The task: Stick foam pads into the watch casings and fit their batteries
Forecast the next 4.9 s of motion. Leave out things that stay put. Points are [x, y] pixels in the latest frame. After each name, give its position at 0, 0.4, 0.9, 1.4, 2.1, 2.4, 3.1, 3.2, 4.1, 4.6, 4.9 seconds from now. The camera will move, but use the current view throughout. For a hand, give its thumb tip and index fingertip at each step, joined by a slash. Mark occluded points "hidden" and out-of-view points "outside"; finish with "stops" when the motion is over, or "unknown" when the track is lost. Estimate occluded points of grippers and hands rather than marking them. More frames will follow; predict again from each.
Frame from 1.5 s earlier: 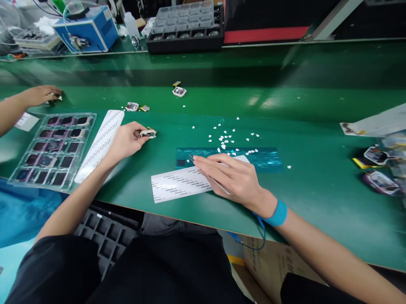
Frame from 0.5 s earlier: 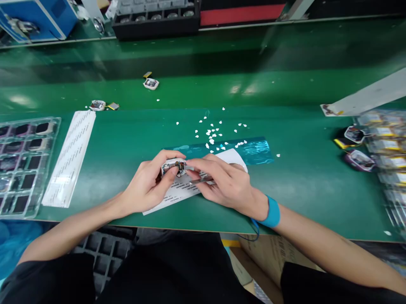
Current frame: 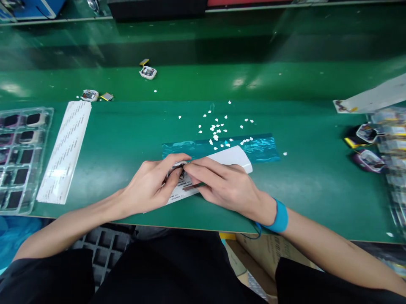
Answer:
white watch casing with yellow-edged battery: [177, 171] [171, 171] [176, 174] [177, 169] [177, 167] [175, 169] [189, 189] [195, 193] [193, 183] [195, 183] [181, 182]
metal tweezers: [198, 185] [200, 178] [201, 180] [200, 177] hidden hidden [251, 138] [267, 144] [240, 160] [240, 158] [267, 136]
left hand: [178, 168]/[190, 161] [180, 166]/[185, 168] [184, 170]/[186, 175] [176, 164]/[179, 160] [178, 168]/[181, 162] [179, 168]/[178, 165] [192, 189]/[199, 184] [193, 194]/[203, 191] [188, 182]/[196, 182] [190, 183]/[196, 182] [188, 180]/[199, 176]
right hand: [200, 171]/[183, 169] [194, 169]/[188, 169] [205, 168]/[187, 166] [208, 158]/[186, 150] [195, 174]/[182, 161] [195, 172]/[177, 162] [238, 137]/[220, 168] [243, 137]/[225, 167] [222, 160]/[221, 170] [224, 155]/[221, 171] [244, 130]/[226, 152]

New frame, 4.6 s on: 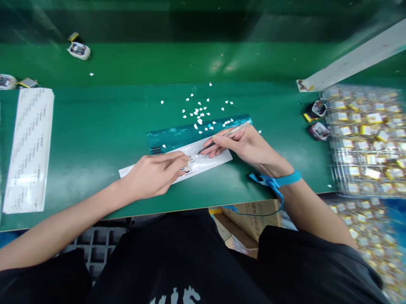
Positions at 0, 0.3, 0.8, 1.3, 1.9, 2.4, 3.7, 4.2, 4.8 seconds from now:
white watch casing with yellow-edged battery: [185, 168] [169, 173] [164, 157] [164, 155] [167, 155] [168, 154] [155, 156] [114, 87] [145, 127]
metal tweezers: [223, 139] [247, 113] [209, 132] [214, 134] [215, 135] [217, 138] [186, 145] [224, 141] [203, 177]
small white foam pad: hidden [193, 140] [166, 159] [167, 157] [168, 158] [167, 158] hidden hidden hidden
left hand: [180, 169]/[185, 167] [178, 165]/[188, 160] [180, 169]/[188, 142] [180, 168]/[188, 141] [180, 168]/[187, 141] [180, 167]/[189, 142] [157, 159]/[158, 157] [122, 99]/[125, 103] [153, 129]/[141, 131]
right hand: [209, 138]/[207, 154] [227, 108]/[212, 133] [191, 128]/[180, 153] [198, 126]/[184, 147] [196, 130]/[182, 149] [195, 134]/[178, 152] [169, 148]/[160, 151] [205, 128]/[190, 121] [184, 156]/[173, 153]

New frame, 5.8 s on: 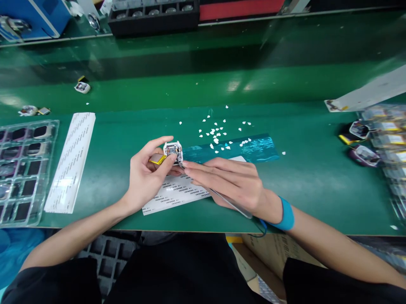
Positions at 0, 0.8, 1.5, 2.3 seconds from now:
white watch casing with yellow-edged battery: [173, 153] [152, 133] [133, 99] [133, 99]
white printed adhesive pad sheet: [192, 188] [192, 188] [190, 182] [199, 195]
left hand: [180, 154]/[174, 139] [158, 139]/[157, 144] [177, 168]/[186, 164] [181, 164]/[181, 147]
right hand: [200, 178]/[187, 172] [203, 170]/[189, 167] [231, 120]/[223, 111] [250, 109]/[237, 100]

